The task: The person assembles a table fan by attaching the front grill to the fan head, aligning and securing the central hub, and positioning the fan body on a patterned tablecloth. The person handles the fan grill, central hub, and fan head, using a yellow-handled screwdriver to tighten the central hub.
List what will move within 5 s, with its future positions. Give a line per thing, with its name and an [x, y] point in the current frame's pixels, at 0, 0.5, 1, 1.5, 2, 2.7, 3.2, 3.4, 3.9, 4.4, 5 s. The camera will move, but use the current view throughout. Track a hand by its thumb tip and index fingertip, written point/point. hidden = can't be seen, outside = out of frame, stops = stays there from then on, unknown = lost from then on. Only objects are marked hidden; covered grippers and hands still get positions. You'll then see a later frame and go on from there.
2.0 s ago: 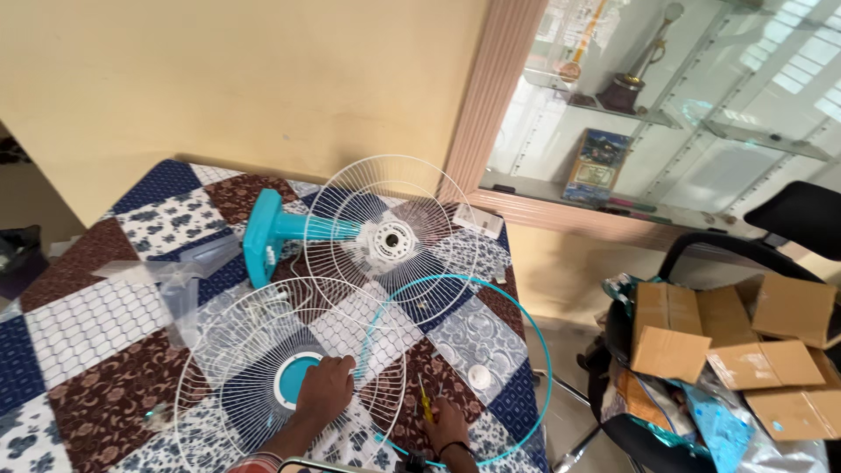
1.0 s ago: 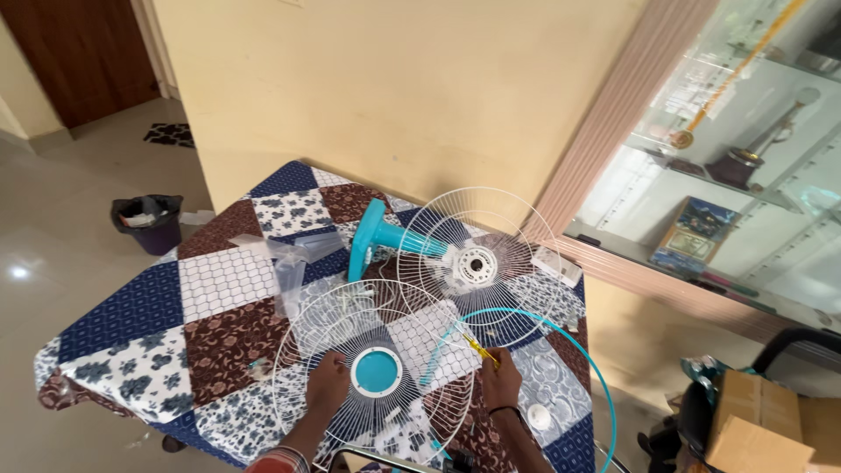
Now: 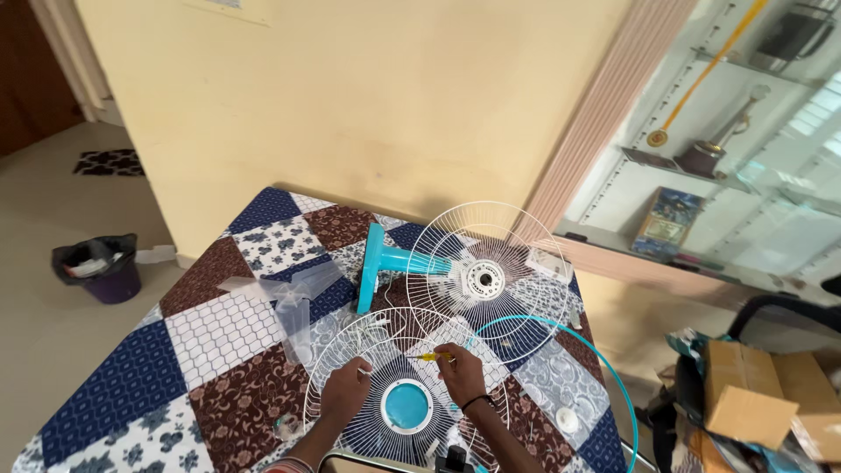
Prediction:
yellow-handled screwdriver: [430, 357] [417, 375] [420, 383] [420, 394] [413, 398] [410, 422] [409, 419] [408, 419] [409, 420] [405, 419] [398, 414]
left hand: [366, 378]/[368, 369] [363, 374]/[366, 366] [372, 388]/[374, 377] [374, 411]/[373, 400] [365, 415]/[363, 402] [367, 415]/[370, 403] [359, 419]/[363, 406] [359, 420]/[362, 407] [360, 416]/[362, 403] [362, 413]/[364, 399] [359, 397]/[362, 384]
right hand: [438, 355]/[436, 350] [425, 377]/[427, 364] [428, 377]/[431, 377] [429, 392]/[432, 385] [422, 399]/[419, 390] [420, 419]/[417, 412] [418, 417]/[416, 410] [417, 416]/[415, 409] [418, 417]/[415, 410] [422, 420]/[410, 409] [406, 414]/[400, 407]

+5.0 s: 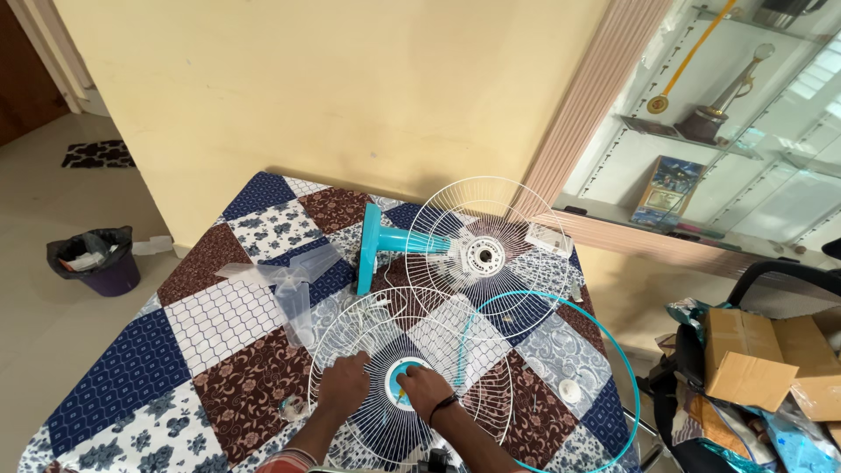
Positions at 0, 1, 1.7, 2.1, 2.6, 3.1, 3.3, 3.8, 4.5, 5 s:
yellow-handled screwdriver: [402, 389] hidden [407, 391] [404, 393] [416, 387] [416, 395] stops
left hand: [362, 374]/[365, 362] [365, 375]/[365, 356] [356, 388]/[355, 371] [362, 392]/[360, 373] [361, 393]/[359, 377] [363, 400]/[364, 383] [364, 403]/[363, 385] [363, 405]/[362, 388] [365, 407]/[363, 384] [372, 404]/[368, 376]
right hand: [410, 388]/[403, 382] [387, 386]/[400, 381] [415, 383]/[409, 380] [410, 388]/[400, 384] [427, 384]/[425, 378] [423, 386]/[427, 389] stops

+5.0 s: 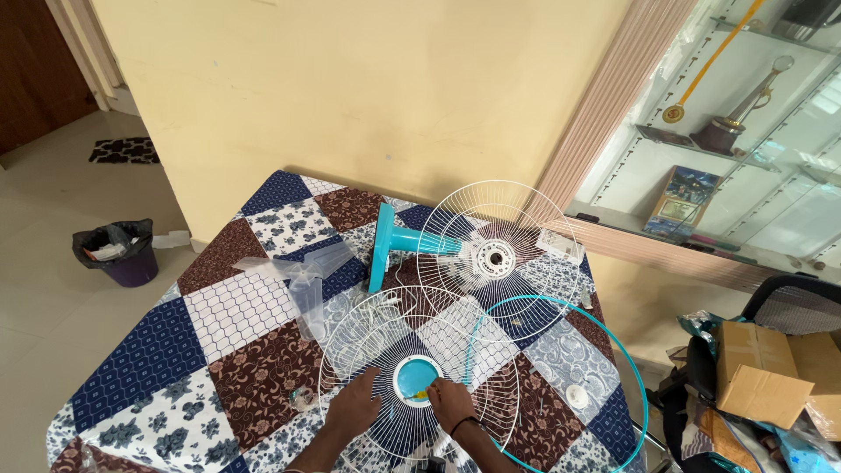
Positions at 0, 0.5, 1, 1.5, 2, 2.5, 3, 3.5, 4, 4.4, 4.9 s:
left hand: [379, 398]/[376, 371] [377, 398]/[374, 372] [374, 404]/[371, 378] [379, 401]/[375, 376] [380, 403]/[379, 384] stops
right hand: [428, 387]/[432, 391] [429, 388]/[433, 393] [426, 388]/[431, 390] [424, 390]/[415, 386] [431, 388]/[434, 383] stops

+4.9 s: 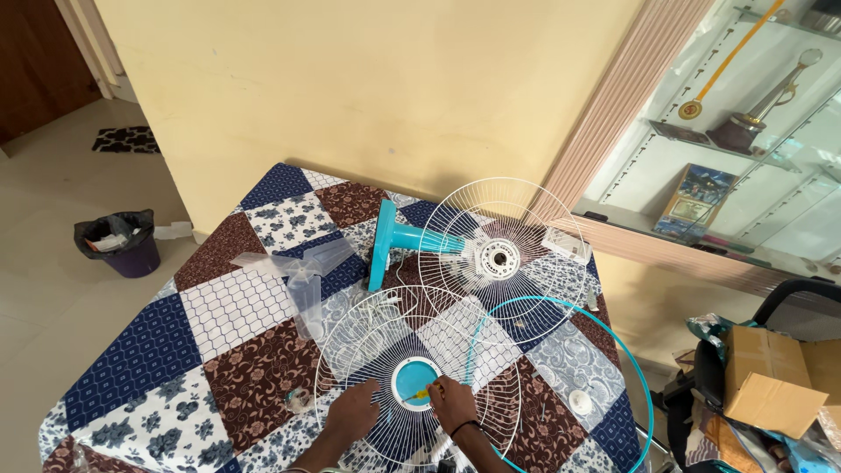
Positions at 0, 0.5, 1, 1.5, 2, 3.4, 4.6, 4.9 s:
left hand: [375, 406]/[375, 388] [374, 406]/[373, 390] [372, 405]/[372, 388] [373, 407]/[371, 390] [389, 392]/[388, 376] [376, 400]/[375, 384] stops
right hand: [428, 385]/[431, 390] [427, 384]/[430, 390] [409, 388]/[423, 392] [421, 391]/[409, 386] [421, 391]/[412, 390] [418, 390]/[408, 373] [406, 385]/[420, 380] [421, 389]/[414, 378]

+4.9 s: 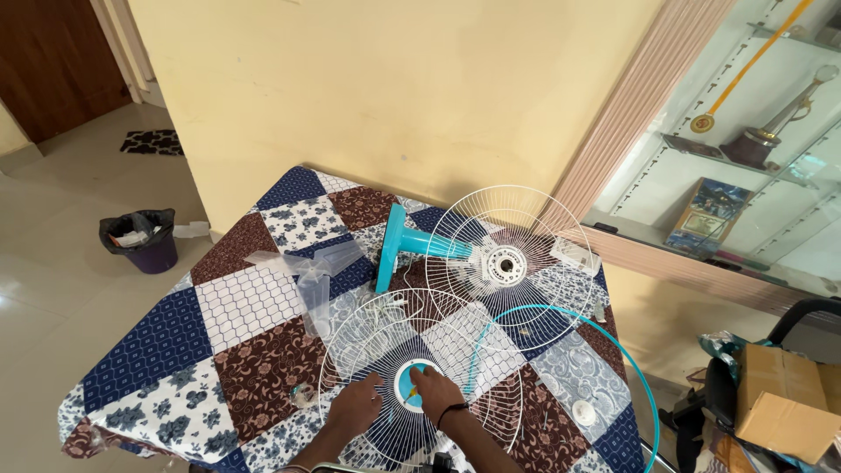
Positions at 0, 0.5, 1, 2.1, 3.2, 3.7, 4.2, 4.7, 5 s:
yellow-handled screwdriver: [413, 392] [416, 391] [416, 393] [457, 372] [553, 451] [558, 433] [545, 432] [543, 431] [551, 429]
left hand: [379, 399]/[380, 383] [379, 392]/[380, 377] [378, 391]/[379, 375] [382, 397]/[386, 382] [475, 407]/[482, 387] [493, 386]/[492, 371] [479, 398]/[476, 382] [473, 403]/[470, 385] [451, 410]/[448, 393]
right hand: [424, 392]/[417, 381] [421, 391]/[414, 377] [430, 394]/[427, 389] [460, 380]/[462, 370] [546, 455]/[558, 461] [560, 445]/[566, 448] [546, 442]/[557, 438] [546, 441]/[560, 440] [566, 431]/[572, 433]

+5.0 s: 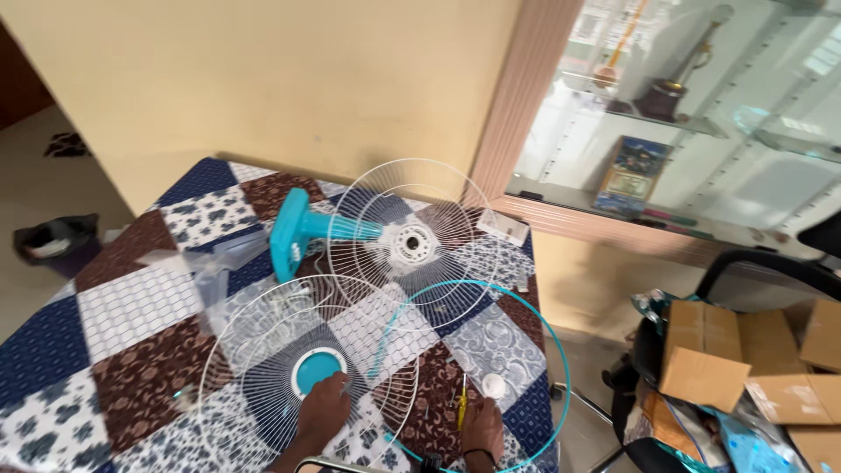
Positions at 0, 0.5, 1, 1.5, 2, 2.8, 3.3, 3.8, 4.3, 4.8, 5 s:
left hand: [347, 396]/[346, 380] [297, 409]/[296, 393] [260, 407]/[263, 399] [230, 388]/[239, 377] [243, 375]/[251, 363] [247, 376]/[253, 366] [306, 352]/[313, 340] [361, 369]/[365, 365] [436, 388]/[432, 378] [446, 409]/[437, 404] [450, 414]/[446, 404]
right hand: [471, 404]/[478, 406] [396, 355]/[400, 355] [319, 377]/[320, 379] [302, 392]/[314, 395] [301, 394]/[307, 392] [319, 375]/[318, 376] [335, 353]/[355, 343] [385, 373]/[408, 357] [461, 395]/[465, 390] [499, 405]/[497, 399] [508, 407]/[506, 402]

